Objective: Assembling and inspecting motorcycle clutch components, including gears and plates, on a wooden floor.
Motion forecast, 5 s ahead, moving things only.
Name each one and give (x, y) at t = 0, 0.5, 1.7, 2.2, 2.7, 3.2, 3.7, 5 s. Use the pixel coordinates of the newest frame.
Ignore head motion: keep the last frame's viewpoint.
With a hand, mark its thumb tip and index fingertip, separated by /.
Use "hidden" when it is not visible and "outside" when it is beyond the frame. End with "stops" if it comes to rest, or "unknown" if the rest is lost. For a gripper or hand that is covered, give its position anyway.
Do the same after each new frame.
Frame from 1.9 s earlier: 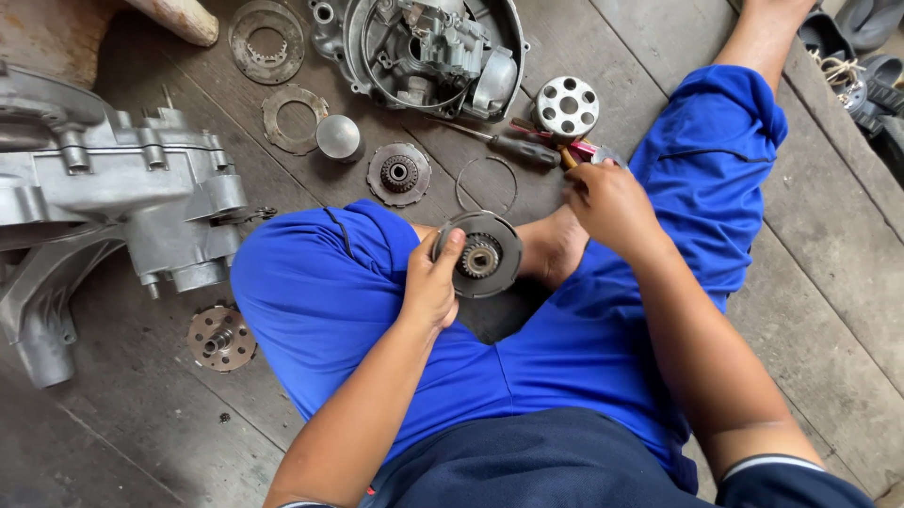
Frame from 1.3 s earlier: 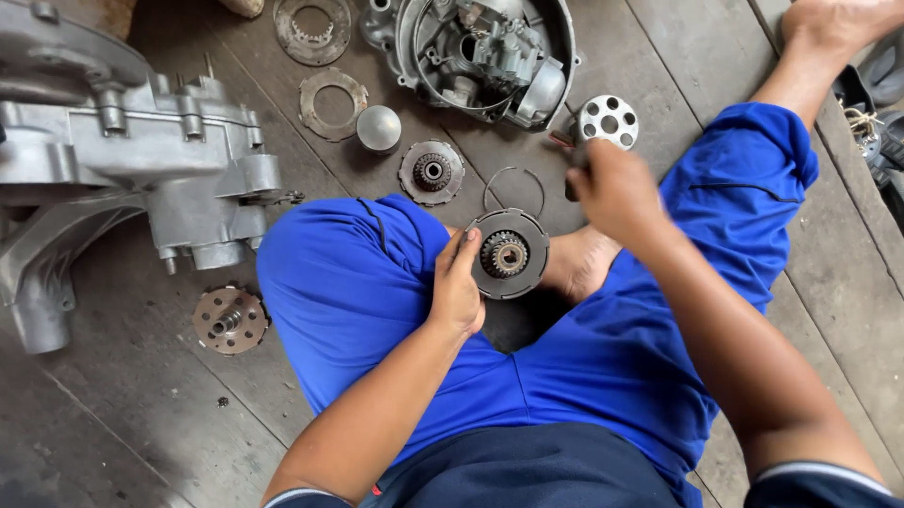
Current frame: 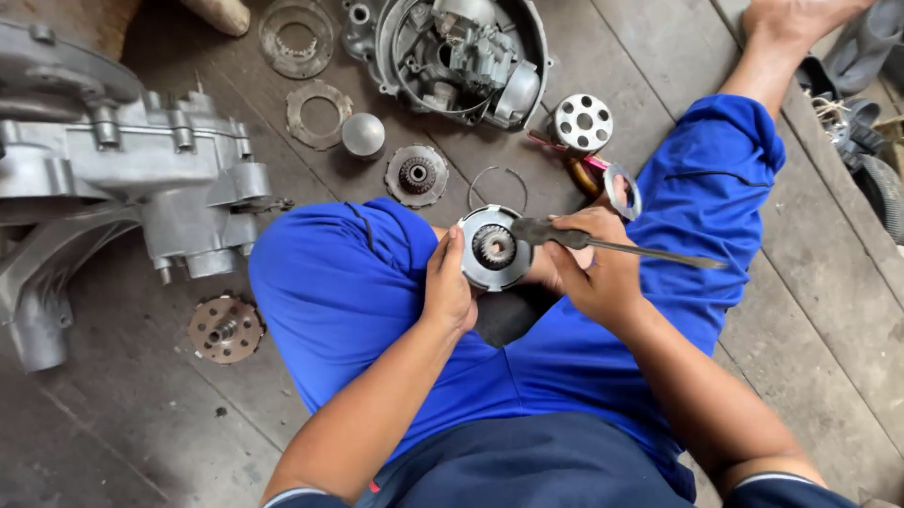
round clutch assembly with center gear: (494, 248) (494, 243) (502, 258) (511, 261) (505, 266) (505, 267) (504, 264) (514, 274)
black-handled flat screwdriver: (600, 243) (681, 316) (587, 174) stops
left hand: (453, 225)/(468, 225) (452, 226)/(462, 223) (483, 235)/(486, 227) (476, 241)/(490, 229) (465, 238)/(485, 228) (460, 241)/(496, 235) (461, 248)/(500, 238) (459, 244)/(509, 230)
right hand: (549, 238)/(558, 226) (602, 296)/(623, 278) (524, 255)/(520, 224) (500, 299)/(505, 215) (497, 309)/(505, 218) (499, 315)/(493, 238) (489, 318)/(507, 220) (539, 311)/(490, 241)

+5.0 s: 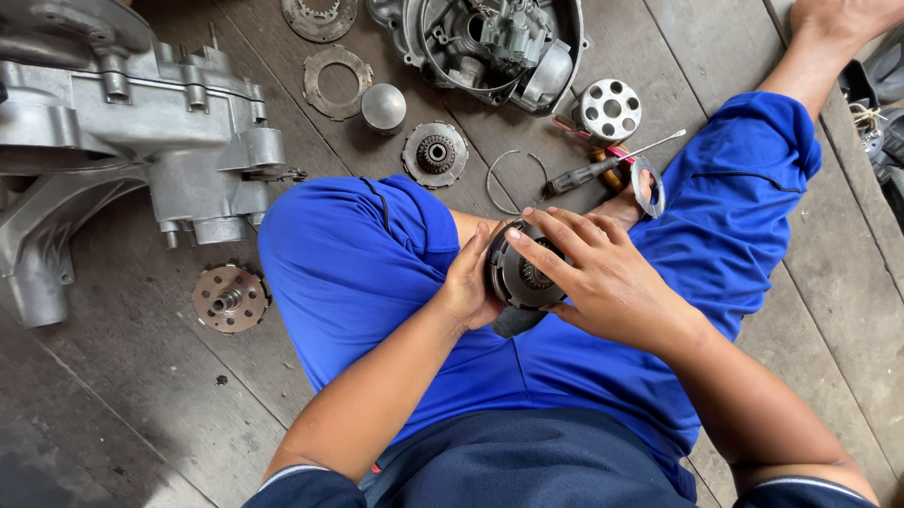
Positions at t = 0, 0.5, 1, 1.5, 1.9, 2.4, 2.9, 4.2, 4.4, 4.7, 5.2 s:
round clutch assembly with center gear: (530, 264) (530, 264) (530, 264) (530, 262) (533, 265) (523, 256) (530, 268) (529, 270) (528, 270) (530, 268) (537, 288)
left hand: (474, 228)/(527, 218) (475, 228)/(527, 220) (474, 227)/(525, 220) (504, 259)/(522, 235) (505, 262)/(525, 246) (494, 234)/(517, 225) (496, 237)/(523, 226) (521, 268)/(529, 234) (521, 269)/(528, 237) (524, 268)/(528, 235) (544, 273)/(543, 266)
right hand: (553, 305)/(511, 228) (559, 311)/(516, 227) (554, 313)/(519, 226) (556, 304)/(511, 221) (559, 294)/(594, 173) (524, 301)/(541, 244) (536, 314)/(521, 236) (544, 316)/(519, 232) (543, 316)/(519, 230) (535, 325)/(526, 229) (562, 268)/(556, 248)

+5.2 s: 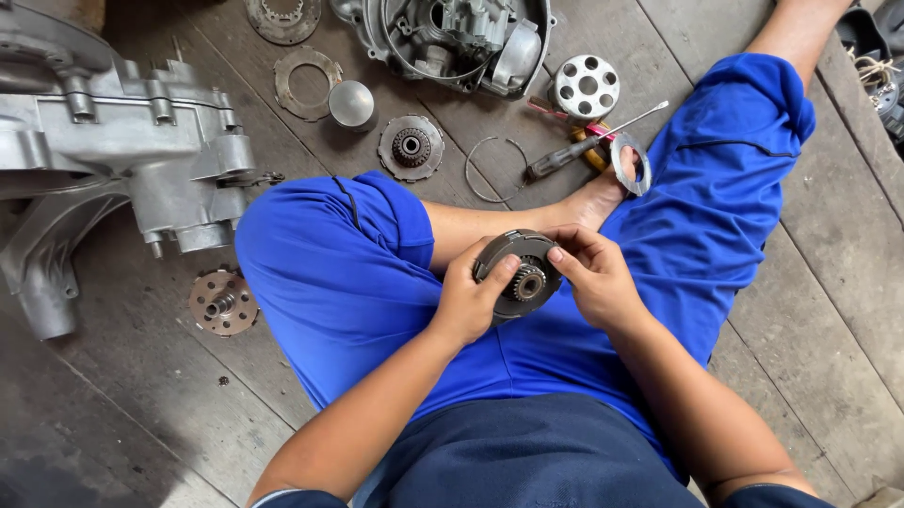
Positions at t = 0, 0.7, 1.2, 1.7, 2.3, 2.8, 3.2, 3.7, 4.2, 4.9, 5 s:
round clutch assembly with center gear: (518, 274) (513, 278) (519, 288) (516, 284) (519, 284) (521, 289) (523, 289) (524, 281) (489, 260) (481, 250) (482, 250)
left hand: (521, 258)/(521, 251) (507, 258)/(505, 262) (519, 263)/(512, 268) (517, 256)/(518, 258) (517, 259)/(517, 260) (522, 266)/(512, 275) (519, 267)/(516, 259) (525, 270)/(521, 256) (489, 236)/(485, 234) (480, 221)/(473, 221) (484, 223)/(477, 224)
right hand: (545, 251)/(539, 232) (525, 261)/(520, 246) (520, 269)/(517, 253) (535, 274)/(529, 241) (550, 266)/(539, 243) (525, 265)/(520, 250) (528, 256)/(521, 250) (531, 265)/(523, 250) (554, 193)/(553, 171) (578, 120)/(584, 141) (573, 122)/(577, 140)

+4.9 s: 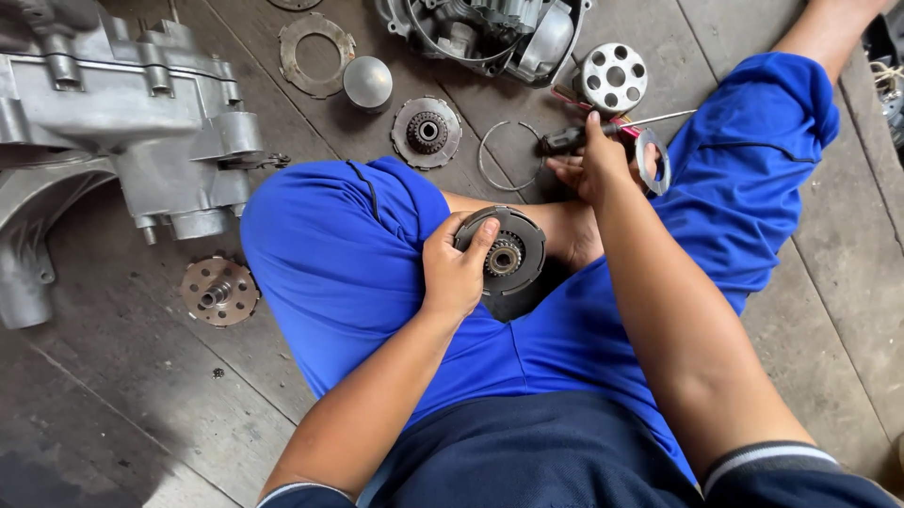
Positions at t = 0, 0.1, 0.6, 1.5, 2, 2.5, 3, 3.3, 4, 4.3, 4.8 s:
round clutch assembly with center gear: (500, 251) (501, 252) (509, 251) (504, 244) (514, 248) (523, 229) (514, 220) (511, 221) (517, 227) stops
black-handled flat screwdriver: (614, 128) (616, 131) (661, 244) (578, 196) (571, 210) (597, 197) (613, 167) (557, 159) stops
left hand: (501, 221)/(493, 220) (505, 223)/(497, 223) (510, 220)/(502, 221) (492, 221)/(485, 207) (505, 220)/(503, 212) (506, 249)/(499, 196) (498, 244)/(485, 190) (490, 247)/(485, 190) (497, 247)/(487, 190) (498, 257)/(487, 189) (499, 260)/(490, 192)
right hand: (595, 115)/(597, 137) (589, 116)/(589, 135) (560, 224)/(584, 197) (556, 229)/(556, 210) (541, 231)/(537, 223) (552, 238)/(555, 211) (593, 195)/(614, 166) outside (777, 363)/(756, 340) (746, 346)/(720, 292) (629, 256)/(658, 191)

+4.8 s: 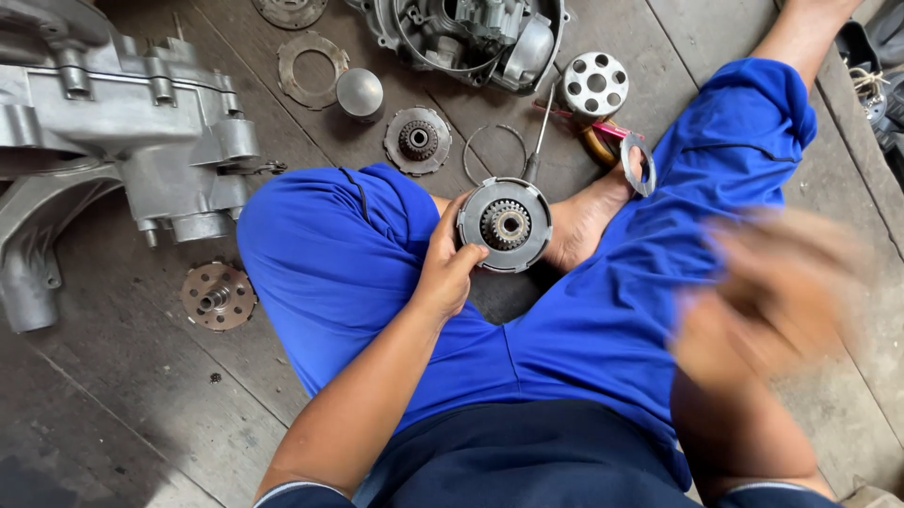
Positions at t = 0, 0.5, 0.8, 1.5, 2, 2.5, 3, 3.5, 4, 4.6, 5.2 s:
round clutch assembly with center gear: (504, 226) (511, 230) (512, 237) (497, 241) (468, 283) (490, 276) (497, 281) (500, 282) (495, 275) stops
left hand: (487, 255)/(476, 192) (493, 256)/(482, 191) (482, 231)/(488, 196) (435, 221)/(500, 173) (436, 219)/(470, 250) (477, 217)/(489, 246) (486, 223)/(503, 245) (483, 223)/(502, 248) (482, 219)/(503, 243) (489, 214)/(505, 238) (488, 212)/(502, 235)
right hand: (603, 238)/(627, 178) (533, 241)/(534, 217) (539, 251)/(542, 223) (528, 238)/(517, 229) (509, 282)/(513, 278) (502, 282)/(499, 260) (499, 303)/(505, 264) (524, 263)/(518, 286) (498, 291)/(504, 257) (521, 247)/(519, 290) (507, 249)/(513, 299)

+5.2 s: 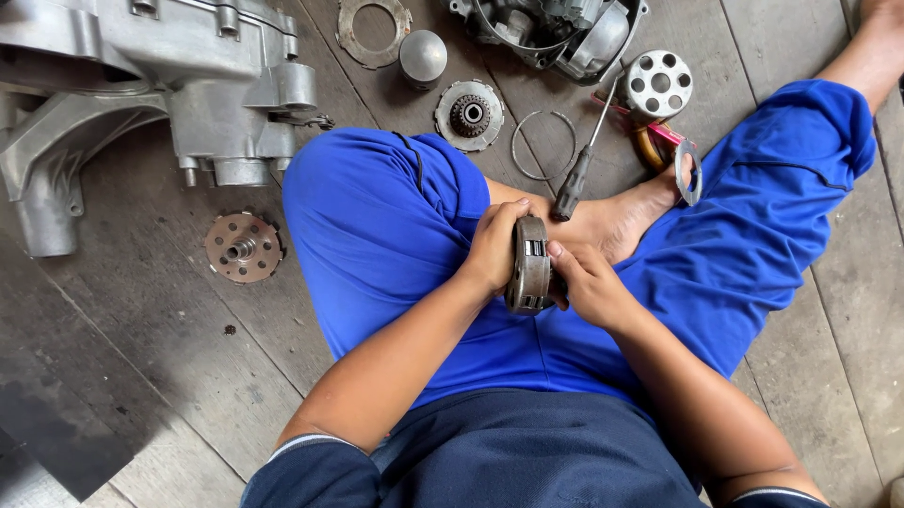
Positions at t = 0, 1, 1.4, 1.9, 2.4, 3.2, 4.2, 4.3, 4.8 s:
round clutch assembly with center gear: (530, 265) (526, 265) (530, 266) (538, 272) (540, 272) (530, 278) (530, 312) (539, 303) (538, 252)
left hand: (531, 202)/(539, 227) (529, 199)/(541, 226) (535, 207)/(545, 229) (538, 211)/(544, 240) (538, 211)/(542, 243) (539, 219)/(555, 236) (547, 245)/(578, 273) (545, 242)/(576, 268) (493, 222)/(556, 194)
right hand: (547, 243)/(543, 294) (545, 262)/(549, 283) (544, 270)/(545, 271) (560, 250)/(561, 293) (563, 236)/(555, 290) (531, 298)/(547, 258) (533, 329)/(550, 284) (542, 318)/(562, 274) (597, 219)/(626, 189)

